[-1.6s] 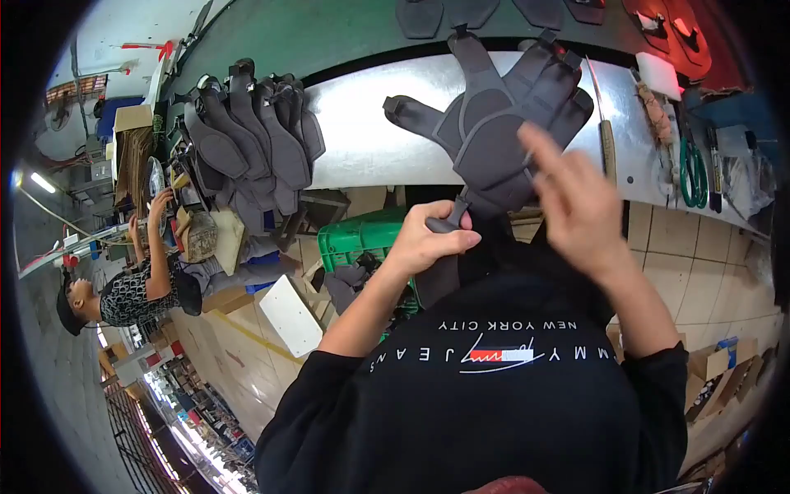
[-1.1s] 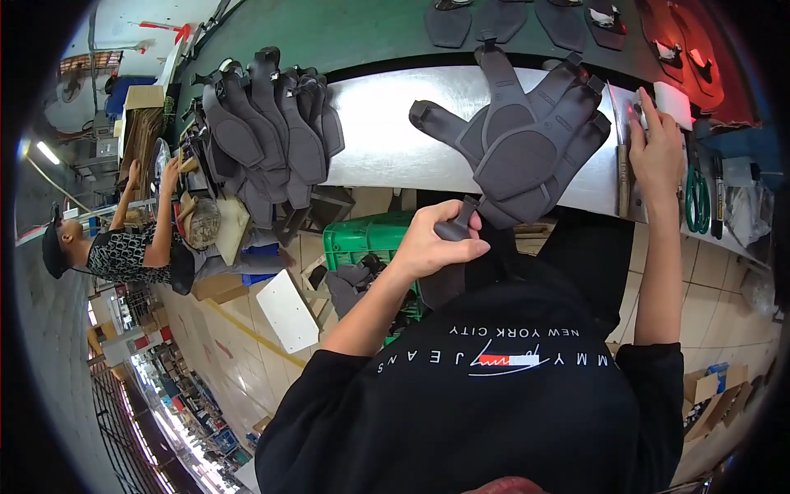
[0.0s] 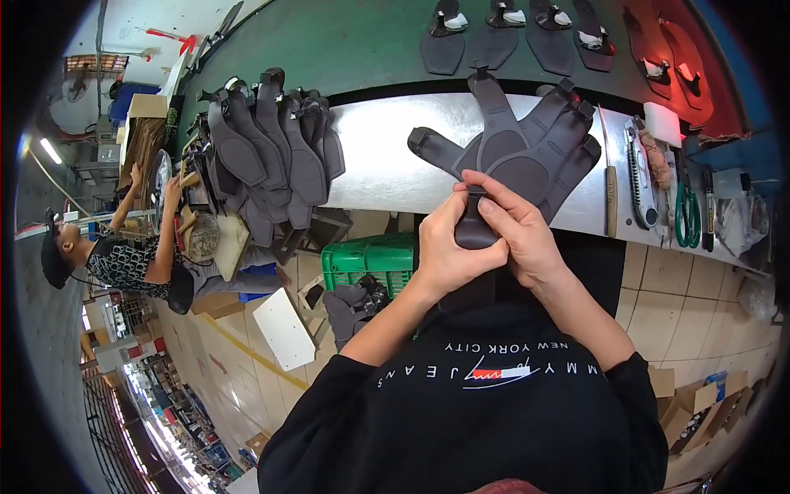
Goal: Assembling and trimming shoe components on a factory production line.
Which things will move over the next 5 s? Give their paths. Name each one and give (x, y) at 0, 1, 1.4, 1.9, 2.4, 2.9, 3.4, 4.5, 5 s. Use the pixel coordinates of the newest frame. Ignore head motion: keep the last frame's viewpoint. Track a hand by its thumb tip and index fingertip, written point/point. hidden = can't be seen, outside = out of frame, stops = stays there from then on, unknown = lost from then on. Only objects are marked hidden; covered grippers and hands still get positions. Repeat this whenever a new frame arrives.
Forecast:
dark grey heeled sandal: (473, 253) (440, 238) (201, 146) (215, 159) stops
dark grey heeled sandal: (449, 157) (449, 157) (449, 157) (449, 157) (324, 188) (406, 251) (445, 279) (454, 308) (471, 313)
wooden-handled metal file: (610, 173) (610, 173) (610, 173) (610, 173) (610, 173) hidden hidden (532, 175) (516, 184)
left hand: (503, 235)/(480, 213) (467, 207)/(452, 179) (197, 96)/(164, 97) (334, 111)/(316, 96) (276, 140)/(277, 130) (413, 167)/(427, 166) (441, 179)/(453, 184) (473, 203)/(496, 199) (466, 189)/(497, 197)
right hand: (483, 203)/(467, 178) (508, 185)/(495, 145) (568, 167)/(553, 146) (481, 135)/(485, 101) (503, 164)/(492, 122) (553, 165)/(545, 152) (606, 178)/(612, 151) (545, 206)/(530, 190) (496, 208)/(496, 181)

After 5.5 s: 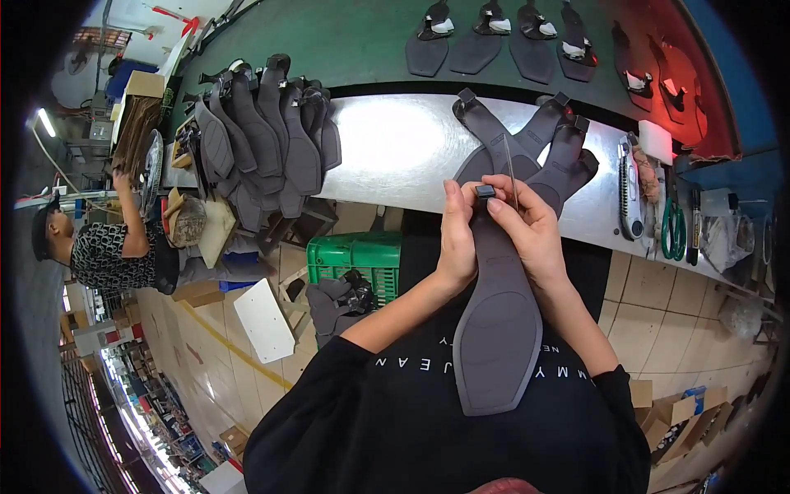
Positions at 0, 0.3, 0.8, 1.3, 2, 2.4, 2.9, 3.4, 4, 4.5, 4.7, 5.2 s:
dark grey heeled sandal: (497, 306) (507, 303) (507, 302) (517, 291) (188, 132) (190, 132) (190, 132) (190, 132) (190, 132) (190, 132) (190, 132) hidden
dark grey heeled sandal: (499, 144) (499, 144) (499, 144) (499, 144) (491, 142) (511, 156) (453, 160) (439, 243) (489, 287) (466, 252) (473, 282) (459, 278)
wooden-handled metal file: (512, 183) (520, 183) (522, 180) (526, 171) (486, 121) (477, 112) (545, 132) (597, 153) (603, 183) stops
left hand: (446, 182)/(499, 199) (447, 182)/(499, 199) (436, 178)/(504, 196) (459, 182)/(503, 188) (190, 79)/(183, 66) (264, 77)/(248, 61) (398, 103)/(401, 83) (430, 145)/(449, 135) (449, 171)/(482, 202) (422, 157)/(489, 209) (432, 160)/(499, 213) (420, 155)/(494, 202)
right hand: (493, 203)/(488, 181) (496, 203)/(491, 181) (492, 199)/(492, 179) (497, 193)/(493, 175) (503, 145)/(502, 129) (475, 138)/(487, 108) (488, 105)/(469, 84) (608, 154)/(604, 137) (486, 187)/(474, 168) (574, 143)/(564, 125) (610, 152)/(618, 133) (606, 148)/(607, 133)

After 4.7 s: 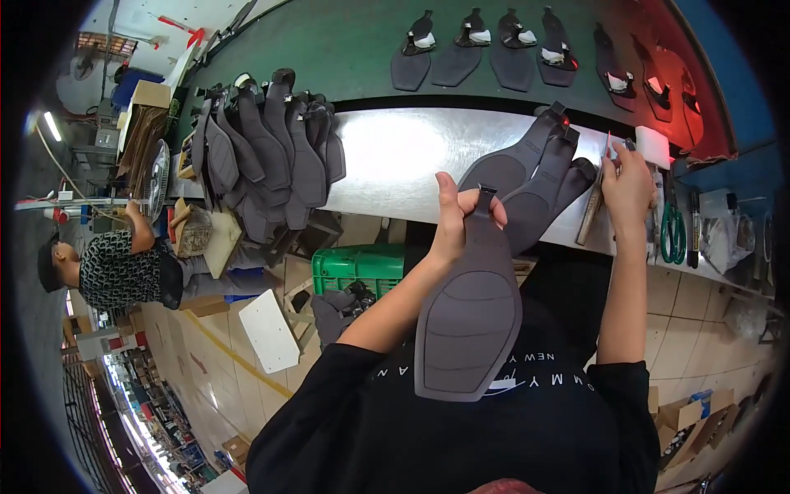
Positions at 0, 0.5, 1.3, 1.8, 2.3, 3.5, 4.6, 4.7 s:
dark grey heeled sandal: (474, 290) (462, 286) (482, 279) (442, 292) (447, 306) (422, 309) (400, 269) (393, 265)
silver and black utility knife: (627, 191) (629, 181) (631, 165) (508, 238) (502, 242) (504, 256) hidden hidden
left hand: (432, 172)/(498, 222) (421, 167)/(494, 212) (483, 197)/(499, 201) (454, 166)/(477, 219) (450, 175)/(474, 232) (453, 201)/(470, 238) stops
right hand: (608, 158)/(615, 139) (604, 154)/(605, 140) (632, 184)/(640, 148) (500, 239)/(495, 195) (495, 246)/(490, 205) (495, 258)/(484, 216) (533, 217)/(523, 182) (547, 203)/(542, 166)

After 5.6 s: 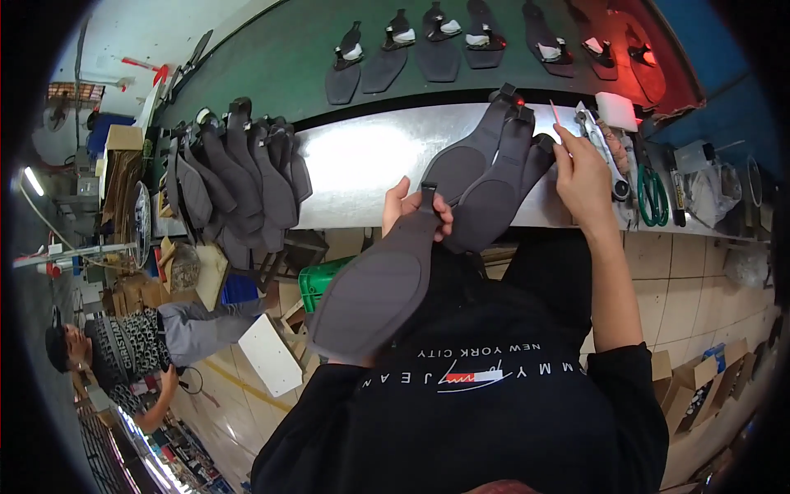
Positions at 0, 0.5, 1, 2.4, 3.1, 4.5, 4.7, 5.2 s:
dark grey heeled sandal: (385, 274) (376, 258) (408, 309) (374, 259) (432, 306) (222, 304) (297, 314) (330, 314)
wooden-handled metal file: (563, 138) (516, 180) (458, 229) (482, 228) (459, 221) (525, 157) (530, 171) (554, 149)
left hand: (403, 177)/(438, 206) (411, 180)/(456, 207) (411, 189)/(455, 211) (408, 189)/(469, 214) (403, 191)/(449, 203) (213, 281)/(211, 278) (259, 291)/(255, 283) (322, 290)/(317, 281)
right hand: (563, 151)/(564, 130) (554, 180)/(538, 154) (472, 244)/(457, 202) (491, 243)/(474, 213) (490, 249)/(466, 214) (539, 183)/(523, 156) (537, 187)/(525, 160) (532, 199)/(518, 172)

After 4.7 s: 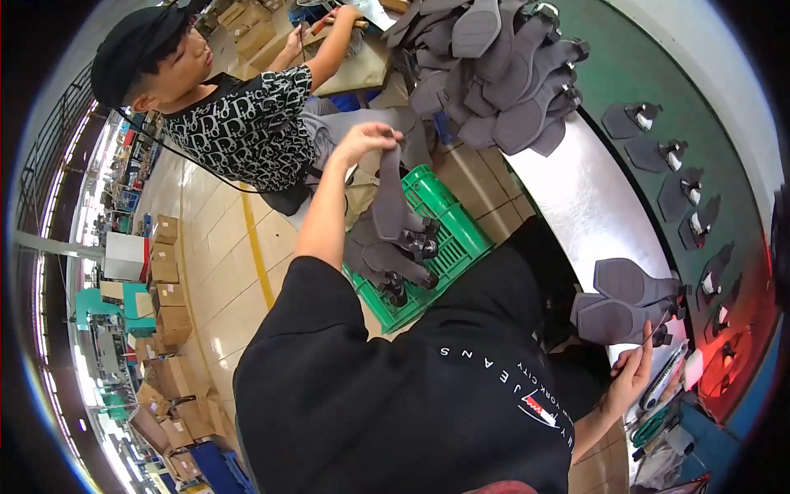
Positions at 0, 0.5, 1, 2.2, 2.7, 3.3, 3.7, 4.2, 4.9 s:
dark grey heeled sandal: (390, 191) (399, 220) hidden hidden hidden hidden hidden hidden hidden
dark grey heeled sandal with paper stuffing: (630, 120) (630, 120) (630, 120) (659, 334) (609, 333) (600, 338) (600, 337) (592, 337) (585, 340)
wooden-handled metal file: (650, 336) (667, 342) (682, 347) hidden (669, 348) stops
left hand: (390, 142)/(393, 133) (419, 199)/(421, 189) (544, 167)/(550, 155) (639, 312)/(655, 301) (613, 302)/(626, 292) (610, 307)/(629, 296) (610, 308)/(628, 296) (594, 317)/(622, 305) (591, 318)/(621, 324)
right hand: (640, 347)/(651, 325) (632, 348)/(643, 326) (669, 360)/(680, 348) (680, 353)/(695, 321) (614, 366)/(652, 340) (611, 363)/(641, 341) (612, 362)/(641, 339) (609, 363)/(637, 340) (608, 359)/(635, 341)

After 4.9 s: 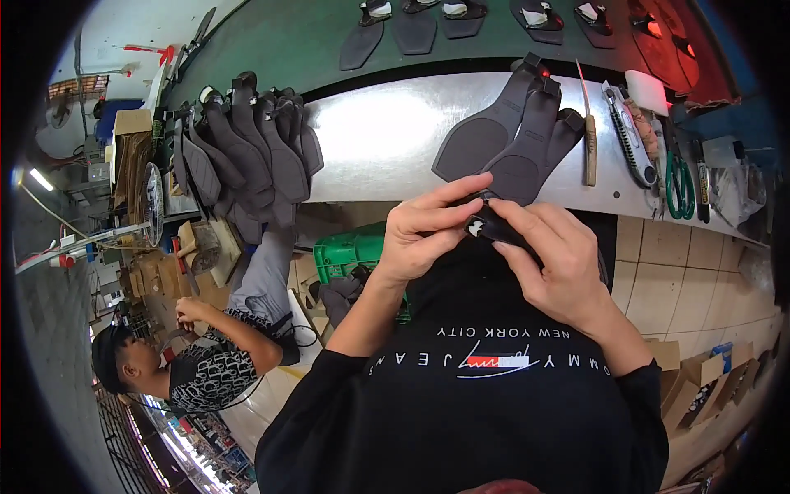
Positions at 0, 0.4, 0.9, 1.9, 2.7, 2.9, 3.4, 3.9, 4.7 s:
dark grey heeled sandal with paper stuffing: (504, 228) (505, 222) (493, 213) (503, 223) (506, 243) (507, 245) (477, 235) (430, 125) (497, 159)
wooden-handled metal file: (589, 123) (589, 123) (589, 123) (589, 123) (589, 123) (589, 123) (589, 123) (592, 79) (473, 215)
left hand: (458, 232)/(480, 207) (465, 223)/(486, 184) (467, 219)/(483, 176) (465, 208)/(481, 173) (470, 211)/(485, 218) (478, 226)/(484, 222) (450, 224)/(455, 213) (385, 176)/(398, 169) (403, 168)/(434, 178)
right hand: (509, 245)/(504, 207) (510, 234)/(507, 204) (506, 227)/(503, 217) (502, 250)/(502, 233) (499, 233)/(515, 230) (498, 237)/(518, 231) (500, 208)/(507, 203) (603, 96)/(596, 71) (477, 221)/(465, 195)

